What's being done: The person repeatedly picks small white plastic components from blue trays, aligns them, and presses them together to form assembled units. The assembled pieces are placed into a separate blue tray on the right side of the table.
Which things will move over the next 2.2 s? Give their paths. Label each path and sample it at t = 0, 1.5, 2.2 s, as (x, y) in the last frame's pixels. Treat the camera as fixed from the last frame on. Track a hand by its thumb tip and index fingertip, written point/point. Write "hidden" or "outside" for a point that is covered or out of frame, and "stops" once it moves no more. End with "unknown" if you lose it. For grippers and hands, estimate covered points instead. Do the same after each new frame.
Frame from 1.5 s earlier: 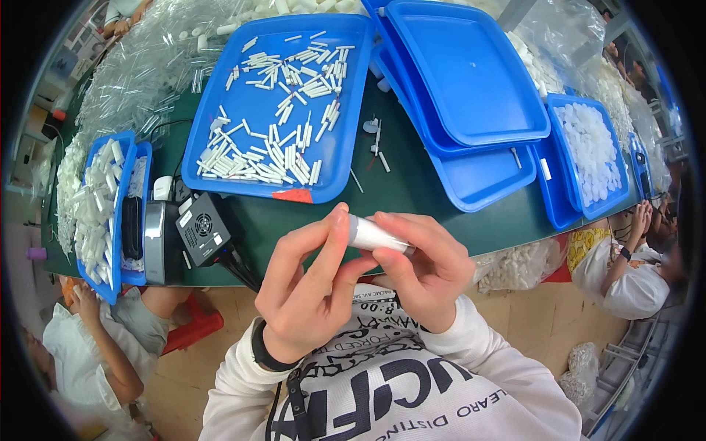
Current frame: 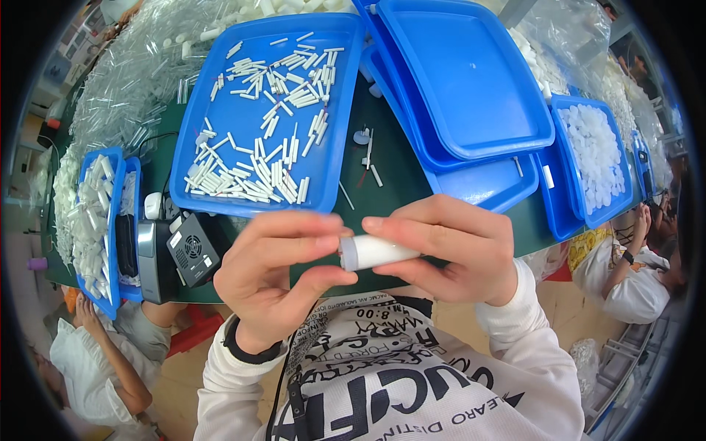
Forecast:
white plastic tube with grey cap: (377, 250) (377, 297) (375, 299)
left hand: (350, 264)/(340, 246) (374, 300)/(382, 292) (368, 299)/(380, 296)
right hand: (383, 265)/(376, 224) (387, 298)/(368, 306) (380, 304)/(364, 307)

